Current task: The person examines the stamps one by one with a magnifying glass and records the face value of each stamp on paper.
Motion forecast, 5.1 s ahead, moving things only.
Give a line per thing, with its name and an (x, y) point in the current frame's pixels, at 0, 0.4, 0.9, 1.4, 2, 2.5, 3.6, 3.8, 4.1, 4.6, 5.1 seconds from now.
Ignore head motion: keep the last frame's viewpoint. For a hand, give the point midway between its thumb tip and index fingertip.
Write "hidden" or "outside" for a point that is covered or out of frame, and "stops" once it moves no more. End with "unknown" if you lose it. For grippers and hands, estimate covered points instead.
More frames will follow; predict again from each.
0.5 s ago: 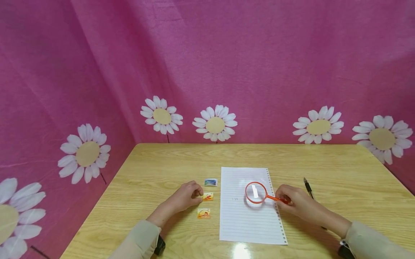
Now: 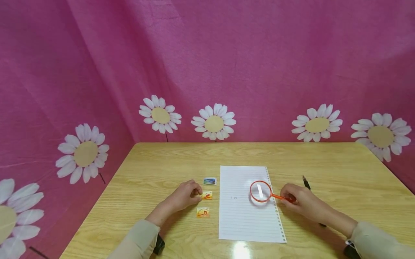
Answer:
orange magnifying glass: (265, 193) (271, 193) (278, 193) (283, 193) (287, 192) stops
right hand: (280, 197) (286, 197) (294, 199) (299, 198) (303, 197) (303, 196) (303, 200) (302, 203) (297, 206) (295, 208) (294, 205)

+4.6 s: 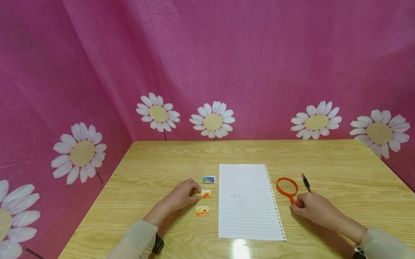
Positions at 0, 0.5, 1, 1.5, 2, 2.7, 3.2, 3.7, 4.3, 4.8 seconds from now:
black pen: (307, 185) (307, 185) (307, 185) (307, 185) (318, 198) (316, 196) (321, 197) (324, 200) (326, 200) (323, 190)
left hand: (203, 193) (207, 192) (211, 198) (217, 207) (222, 217) (225, 223) stops
right hand: (294, 206) (293, 203) (298, 192) (302, 184) (304, 182) (304, 180) (304, 177) (305, 181) (313, 181) (309, 180)

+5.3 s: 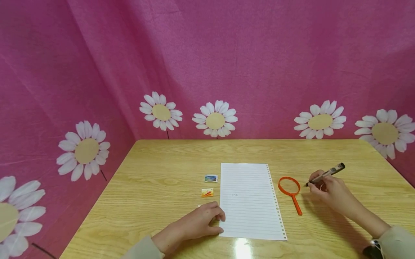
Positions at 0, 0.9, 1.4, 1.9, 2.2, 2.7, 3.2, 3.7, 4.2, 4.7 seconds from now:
black pen: (326, 175) (322, 187) (305, 187) (294, 188) (288, 190) (279, 188) (275, 186) stops
right hand: (307, 181) (294, 188) (281, 189) (273, 190) (268, 191) (261, 191) (257, 190) stops

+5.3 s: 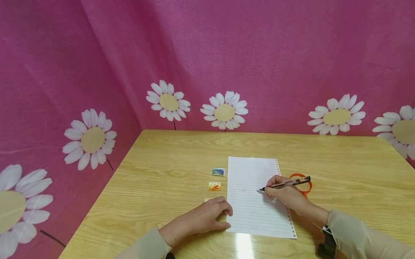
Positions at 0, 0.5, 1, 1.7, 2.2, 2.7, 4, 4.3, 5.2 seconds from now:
black pen: (285, 184) (288, 184) (287, 184) (288, 185) (288, 185) (289, 186) (303, 186) (309, 186) (338, 186)
right hand: (266, 186) (268, 186) (268, 185) (269, 187) (268, 186) (268, 185) (280, 183) (284, 182) (306, 179)

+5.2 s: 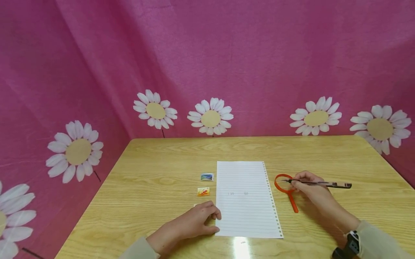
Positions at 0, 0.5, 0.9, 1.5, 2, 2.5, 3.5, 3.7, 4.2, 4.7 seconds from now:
black pen: (318, 183) (333, 183) (345, 182) (347, 181) (345, 183) (332, 187) (315, 198) (313, 199) (309, 197) (295, 186)
left hand: (222, 221) (222, 221) (222, 221) (222, 221) (222, 221) (222, 221) (222, 221) (222, 222) (221, 215) (208, 188)
right hand: (290, 178) (304, 177) (313, 175) (314, 171) (313, 173) (319, 168) (302, 177) (301, 178) (301, 178) (301, 182)

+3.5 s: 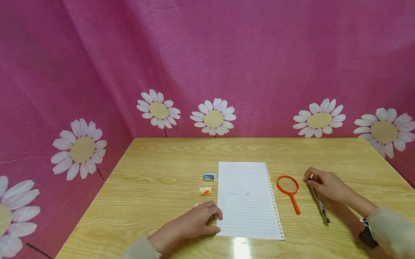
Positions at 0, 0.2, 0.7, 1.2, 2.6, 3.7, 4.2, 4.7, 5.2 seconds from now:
orange magnifying glass: (289, 189) (289, 189) (289, 189) (289, 189) (290, 189) (289, 189) (288, 187) (282, 183) (277, 183)
black pen: (318, 200) (316, 200) (312, 199) (294, 184) stops
left hand: (223, 221) (223, 222) (222, 215) (210, 188) (207, 177) stops
right hand: (304, 178) (304, 179) (304, 180) (304, 184) (294, 203) (299, 199) (301, 198) (294, 192) (290, 191)

